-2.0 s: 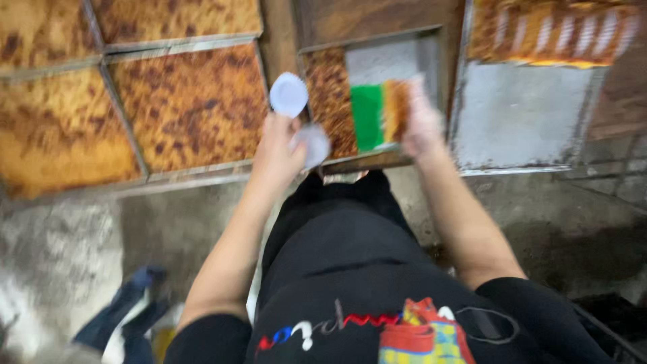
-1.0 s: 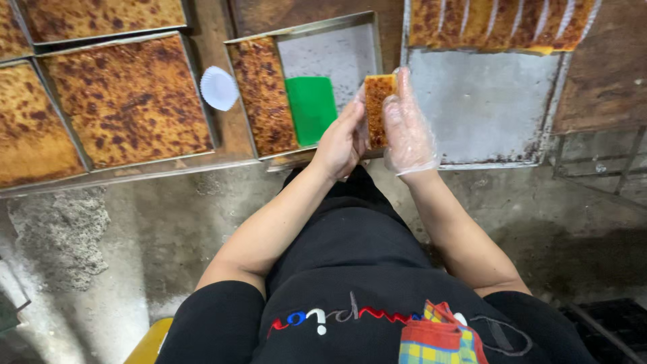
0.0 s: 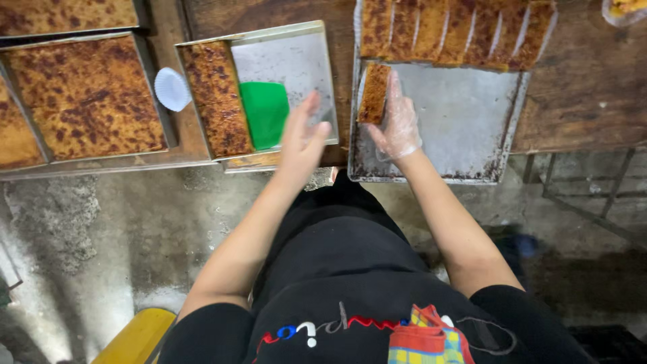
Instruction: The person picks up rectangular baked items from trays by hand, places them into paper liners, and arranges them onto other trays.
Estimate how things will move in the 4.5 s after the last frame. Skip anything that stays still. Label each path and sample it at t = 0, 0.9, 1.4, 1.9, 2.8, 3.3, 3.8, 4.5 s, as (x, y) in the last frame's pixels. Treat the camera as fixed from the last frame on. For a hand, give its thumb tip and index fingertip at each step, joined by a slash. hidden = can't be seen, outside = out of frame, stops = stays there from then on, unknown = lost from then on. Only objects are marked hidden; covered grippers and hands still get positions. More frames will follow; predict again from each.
green plastic scraper: (265, 114) (287, 84) (274, 69) (222, 68) (222, 68) (222, 68) (283, 53) (303, 58)
rectangular browned cake slice: (374, 93) (392, 81) stops
rectangular browned cake slice: (221, 69) (221, 69) (221, 69) (221, 69) (221, 69) (221, 69) (221, 69) (266, 57)
white paper liner: (362, 93) (385, 81) hidden hidden hidden hidden hidden hidden
white paper liner: hidden hidden hidden hidden (207, 119) (232, 140) (248, 143) (216, 134)
white paper liner: hidden hidden (173, 100) (148, 95) (189, 157) (215, 167) (231, 167) (200, 159)
white paper liner: hidden hidden hidden hidden hidden hidden (255, 80) outside
left hand: (325, 126)/(313, 94) (205, 107)/(190, 109) (178, 112)/(167, 122) (153, 107)/(134, 100) (184, 129)/(188, 110) (217, 135)/(220, 129) (236, 133)/(238, 133) (201, 126)/(203, 120)
right hand: (368, 128)/(399, 75) (315, 86)/(328, 81) (297, 66)/(307, 55) (244, 73)/(258, 49) (222, 123)/(201, 75) (275, 69)/(285, 60) (272, 40)/(289, 66) (289, 20)/(311, 36)

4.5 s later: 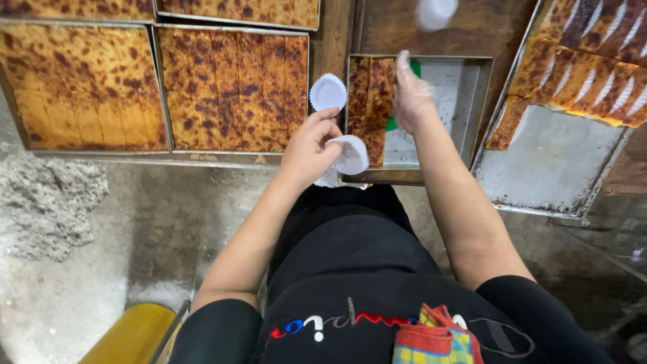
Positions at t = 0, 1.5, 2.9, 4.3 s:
rectangular browned cake slice: (381, 87) (394, 78) (386, 88) (475, 153)
white paper liner: (349, 155) (390, 118) (327, 134) (456, 153)
white paper liner: (328, 176) (351, 141) (306, 174) (420, 197)
left hand: (338, 145)/(337, 139) (359, 110)/(359, 97) (309, 134)/(317, 123) (441, 143)/(452, 145)
right hand: (402, 56)/(403, 71) (391, 122)/(384, 84) (411, 62)/(388, 69) (498, 149)/(495, 121)

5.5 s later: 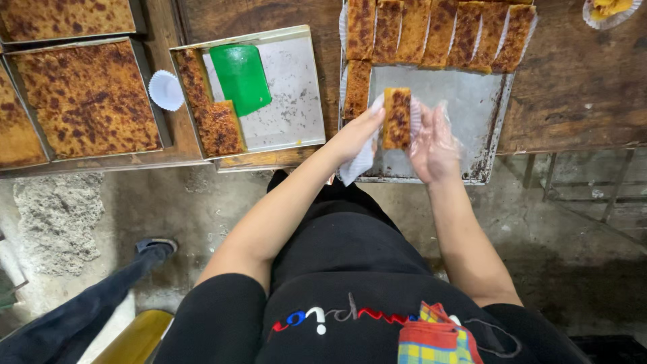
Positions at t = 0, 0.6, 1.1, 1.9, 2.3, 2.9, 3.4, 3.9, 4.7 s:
green plastic scraper: (241, 78) (241, 78) (241, 78) (241, 78) (241, 78) (247, 85) (273, 110) (252, 104) (237, 112)
rectangular browned cake slice: (397, 118) (391, 96) (376, 85) stops
rectangular browned cake slice: (229, 126) (229, 126) (229, 126) (229, 126) (229, 126) (229, 126) (229, 126) (240, 119) (253, 113)
white paper liner: (412, 119) (379, 95) (364, 83) stops
white paper liner: hidden hidden (312, 140) (242, 152) (237, 157) (233, 159) (237, 160) (250, 163) (223, 144)
white paper liner: (356, 162) (309, 168) (316, 162) (238, 179) (236, 182) (230, 186) (235, 185) (245, 189) (226, 175)
left hand: (386, 106)/(399, 103) (305, 119)/(317, 122) (306, 122)/(303, 108) (249, 142)/(254, 143) (249, 143)/(254, 143) (243, 147)/(251, 145) (246, 147)/(251, 147) (256, 147)/(268, 137) (229, 132)/(230, 125)
right hand: (445, 106)/(407, 101) (385, 128)/(411, 76) (319, 151)/(327, 110) (291, 117)/(304, 124) (296, 115)/(311, 118) (306, 83)/(320, 80) (307, 115)/(328, 117) (293, 117)/(302, 103) (306, 82)/(294, 99)

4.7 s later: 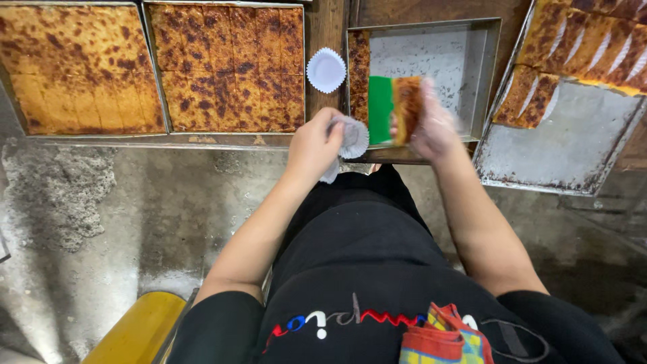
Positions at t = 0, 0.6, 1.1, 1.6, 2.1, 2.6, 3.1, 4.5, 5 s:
green plastic scraper: (382, 109) (382, 109) (382, 109) (382, 109) (382, 109) (374, 108) (417, 62) (490, 129) (477, 35)
square metal baking pan: (422, 84) (422, 84) (422, 84) (422, 84) (422, 84) (422, 84) (422, 84) (402, 71) (381, 74)
rectangular browned cake slice: (405, 109) (469, 120) (502, 125) (522, 106) (522, 99) (559, 98) stops
stack of white paper liners: (326, 70) (326, 70) (326, 70) (326, 70) (326, 70) (326, 70) (326, 70) outside outside
white paper liner: (351, 138) (417, 124) (505, 127) (528, 105) (510, 97) (551, 95) stops
white paper liner: (330, 170) (390, 165) (432, 173) (472, 158) (394, 171) (341, 147) hidden hidden (342, 127)
left hand: (343, 124)/(340, 117) (415, 110)/(424, 114) (457, 114)/(466, 98) (506, 115)/(497, 84) (385, 141)/(399, 139) (326, 141)/(328, 137) (322, 109)/(321, 97) (346, 36)/(344, 22) (332, 113)/(348, 102)
right hand: (429, 82)/(397, 97) (470, 106)/(443, 96) (522, 121)/(533, 96) (524, 114)/(515, 101) (496, 129)/(538, 79) (384, 114)/(393, 94) (458, 33)/(449, 28) (480, 84)/(482, 92) (468, 57)/(486, 51)

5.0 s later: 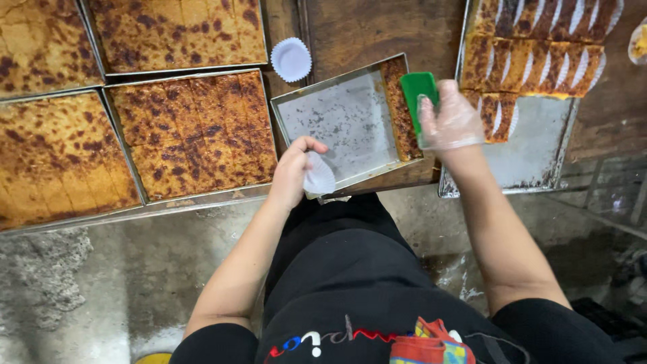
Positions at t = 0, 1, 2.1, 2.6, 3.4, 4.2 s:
green plastic scraper: (421, 103) (419, 98) (398, 103) stops
rectangular browned cake slice: (394, 84) (392, 96) (342, 116) (346, 135) (400, 132) (472, 130)
white paper liner: (317, 175) (333, 161) (315, 150) (326, 152) (388, 153) (461, 126)
left hand: (306, 164)/(320, 152) (320, 155)/(313, 147) (318, 165)/(303, 137) (334, 158)/(324, 122) (379, 131)/(394, 111) (462, 157)/(446, 115)
right hand: (420, 103)/(435, 97) (424, 91)/(433, 86) (339, 127)/(354, 109) (354, 122)/(345, 113) (405, 144)/(421, 113) (477, 157)/(485, 127)

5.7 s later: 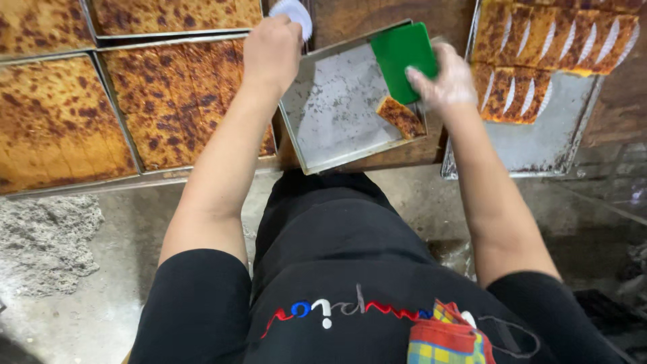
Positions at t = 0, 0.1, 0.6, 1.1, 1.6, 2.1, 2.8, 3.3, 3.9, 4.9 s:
green plastic scraper: (404, 63) (405, 58) (404, 98) (395, 97) (395, 97) (395, 97) (395, 97) (395, 97) (395, 97) (464, 88)
square metal baking pan: (352, 97) (352, 97) (352, 97) (352, 97) (352, 97) (352, 97) (352, 97) (352, 97) (352, 97) (249, 50)
rectangular browned cake slice: (401, 117) (401, 117) (401, 117) (360, 116) (341, 122) (339, 114) (411, 104) (545, 111) (534, 95) hidden
white paper liner: hidden hidden (307, 119) (306, 123) (303, 119) (318, 112) (413, 106) (515, 106) (502, 96) hidden
left hand: (293, 40)/(293, 40) (295, 36)/(289, 36) (306, 136)/(305, 128) (295, 132)/(301, 121) (296, 131)/(299, 113) (321, 115)/(309, 81) (378, 91)/(389, 68) (541, 116)/(522, 86) (284, 172)/(261, 156) (144, 141)/(127, 109)
right hand: (416, 63)/(434, 41) (411, 70)/(427, 58) (411, 96)/(414, 105) (357, 119)/(374, 101) (338, 127)/(347, 114) (349, 96)/(338, 87) (447, 89)/(447, 70) (547, 115)/(537, 102) (496, 121)/(532, 76) (469, 113)/(473, 82)

